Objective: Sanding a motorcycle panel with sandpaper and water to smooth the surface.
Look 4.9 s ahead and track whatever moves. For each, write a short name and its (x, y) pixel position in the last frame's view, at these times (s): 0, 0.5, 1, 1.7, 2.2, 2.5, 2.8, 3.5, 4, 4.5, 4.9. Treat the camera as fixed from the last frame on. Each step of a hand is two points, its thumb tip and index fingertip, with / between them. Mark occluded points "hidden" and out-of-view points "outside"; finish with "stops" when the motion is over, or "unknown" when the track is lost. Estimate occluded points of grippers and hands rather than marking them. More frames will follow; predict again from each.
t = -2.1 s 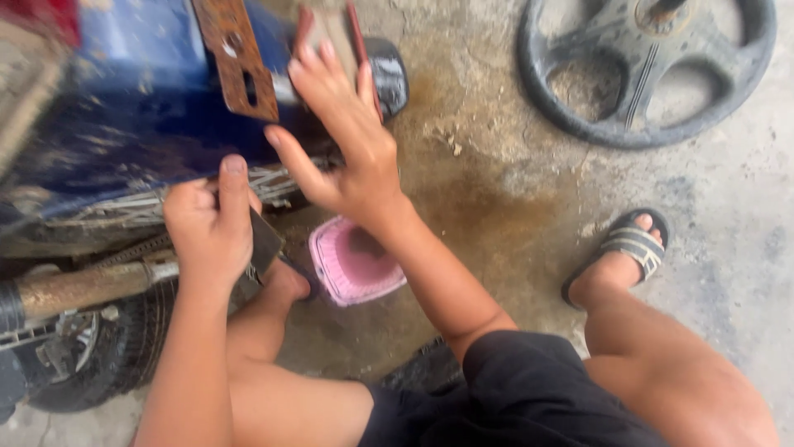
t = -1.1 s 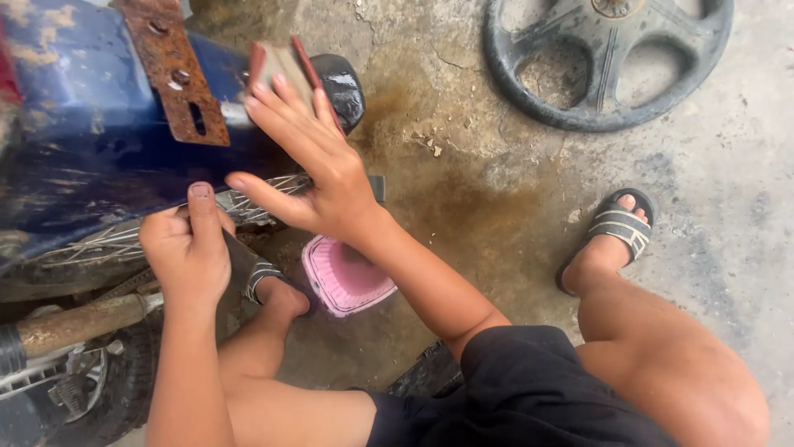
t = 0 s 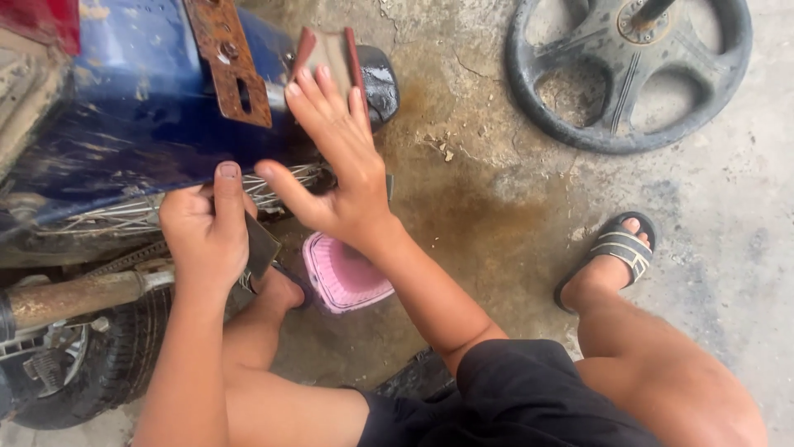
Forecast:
folded red-brown sandpaper: (329, 62) (313, 44) (316, 43) (304, 28) (318, 48) (322, 45) (316, 28) (305, 30) (321, 33) (320, 49) (316, 25)
left hand: (229, 163)/(251, 223) (228, 161)/(251, 218) (232, 161)/(254, 216) (231, 162)/(255, 220) (232, 161)/(254, 217) (233, 161)/(255, 214) (230, 161)/(253, 215) (232, 162)/(255, 219) (236, 165)/(259, 217) (236, 162)/(229, 226) (236, 162)/(256, 220)
right hand: (263, 162)/(291, 93) (251, 132)/(272, 59) (269, 144)/(286, 79) (279, 123)/(277, 64) (267, 157)/(286, 83) (258, 156)/(287, 73) (245, 131)/(275, 46) (283, 142)/(284, 74) (236, 167)/(286, 52) (235, 199)/(289, 71) (232, 164)/(282, 40)

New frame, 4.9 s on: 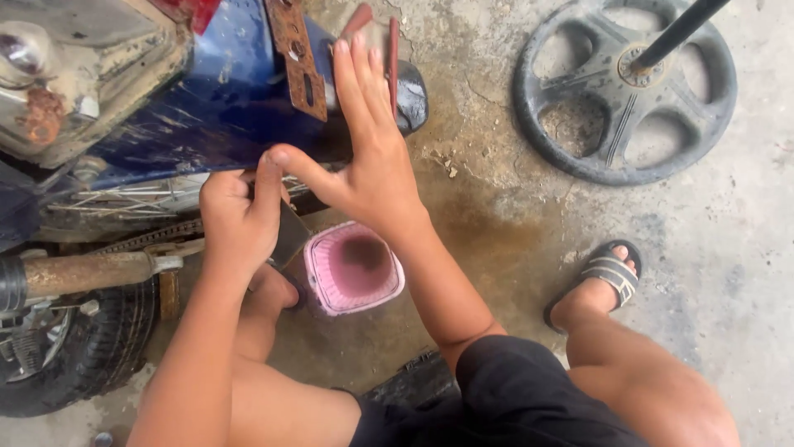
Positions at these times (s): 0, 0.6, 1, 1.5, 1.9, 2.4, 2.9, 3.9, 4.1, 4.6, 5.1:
folded red-brown sandpaper: (372, 37) (372, 39) (372, 39) (372, 69) (362, 52) (348, 37) (347, 31) (346, 19) (330, 35) (321, 42) (342, 11)
left hand: (276, 154)/(283, 212) (273, 157)/(284, 206) (273, 154)/(279, 210) (271, 156)/(282, 211) (271, 155)/(281, 215) (273, 156)/(260, 218) (266, 152)/(278, 212) (268, 153)/(284, 211) (269, 153)/(283, 212) (258, 159)/(281, 193) (256, 171)/(274, 156)
right hand: (276, 155)/(340, 48) (276, 166)/(344, 47) (274, 167)/(342, 51) (310, 192)/(338, 106) (345, 118)/(349, 39) (274, 196)/(328, 48) (296, 125)/(301, 3) (346, 46)/outside (334, 8)/(361, 37) (356, 75)/(357, 16) (355, 35)/outside

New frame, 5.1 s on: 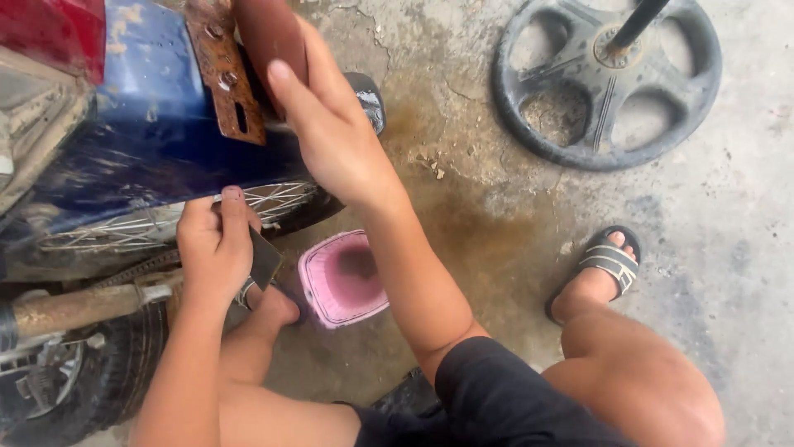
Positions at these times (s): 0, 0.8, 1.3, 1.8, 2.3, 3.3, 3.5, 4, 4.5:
folded red-brown sandpaper: (267, 37) (258, 69) (259, 29) (275, 66) hidden hidden (362, 42) (337, 76) (306, 73)
dark gray sanding sponge: (263, 258) (363, 290) (362, 288) (213, 197) outside (286, 232) (306, 229) (349, 236) (343, 240)
left hand: (224, 196)/(241, 180) (357, 290)/(356, 276) (354, 290)/(360, 272) (216, 209)/(235, 173) (232, 41)/(247, 27) (270, 237)/(292, 218) (288, 232)/(311, 214) (326, 236)/(354, 225) (318, 240)/(349, 230)
right hand: (279, 59)/(273, 5) (270, 49)/(278, 67) (269, 49)/outside (287, 112)/(275, 56) (250, 132)/(241, 54) unknown

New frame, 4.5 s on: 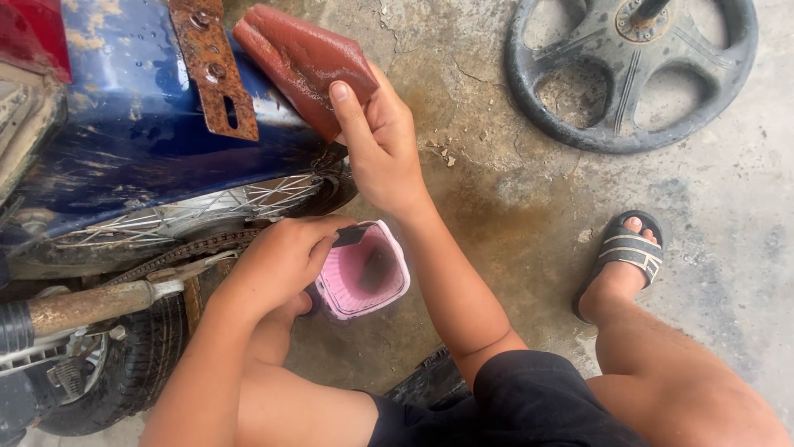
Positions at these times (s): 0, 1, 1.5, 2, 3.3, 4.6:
folded red-brown sandpaper: (304, 65) (271, 25) (256, 36) (250, 29) (243, 32) (228, 10)
dark gray sanding sponge: (350, 235) (348, 242) (340, 252) (332, 249) (290, 216) (244, 216)
left hand: (324, 235)/(356, 224) (327, 241)/(358, 233) (323, 254)/(358, 244) (311, 253)/(348, 245) (271, 222)/(286, 202) (244, 188)/(235, 187)
right hand: (338, 88)/(331, 52) (284, 93)/(267, 41) (291, 141)/(251, 73) (272, 118)/(246, 48) (276, 122)/(239, 61) (264, 60)/(223, 12)

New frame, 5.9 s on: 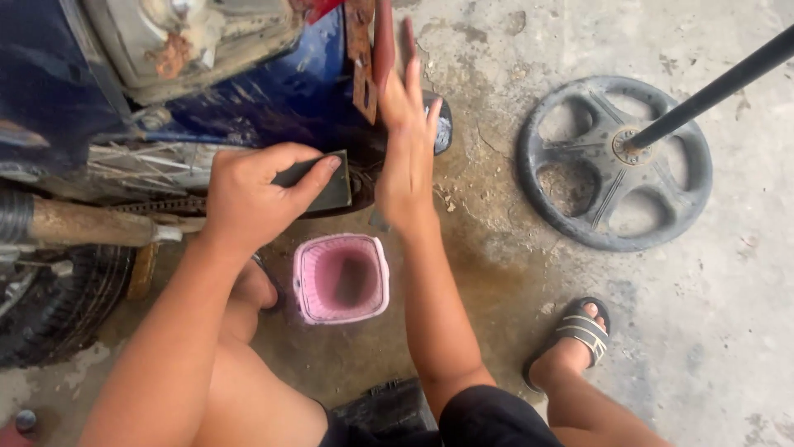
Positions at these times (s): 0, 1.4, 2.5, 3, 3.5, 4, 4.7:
folded red-brown sandpaper: (392, 47) (438, 53) (418, 38) (415, 31) (423, 23) (440, 27) (454, 19)
right hand: (404, 123)/(380, 59) (444, 82)/(444, 77) (415, 87)/(382, 45) (420, 60)/(393, 13) (436, 44)/(390, 27) (434, 31)/(381, 24) (457, 14)/(380, 31)

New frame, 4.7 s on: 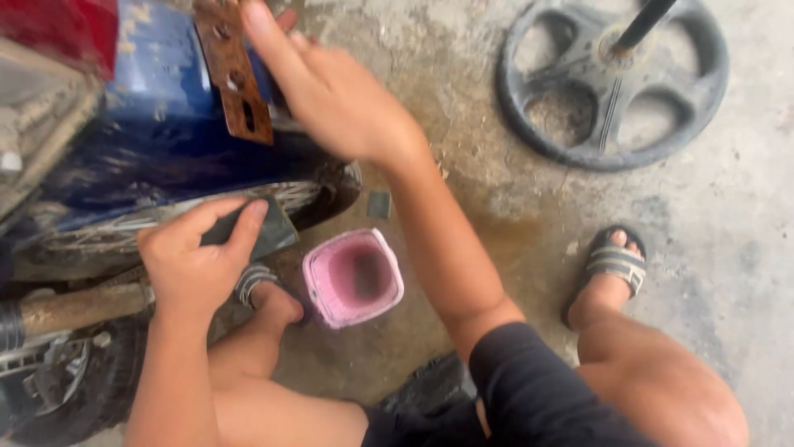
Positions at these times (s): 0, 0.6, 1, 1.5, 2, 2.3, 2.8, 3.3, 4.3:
folded red-brown sandpaper: (285, 25) (276, 38) (290, 36) (278, 46) (268, 40) (268, 39) (271, 24) (283, 43) (271, 45)
right hand: (246, 33)/(235, 60) (319, 19)/outside (317, 57)/(330, 46) (295, 77)/(284, 40) (285, 73)/(271, 52) (278, 100)/(258, 74) (280, 91)/(264, 52) (279, 104)/(258, 55) (283, 100)/(258, 62)

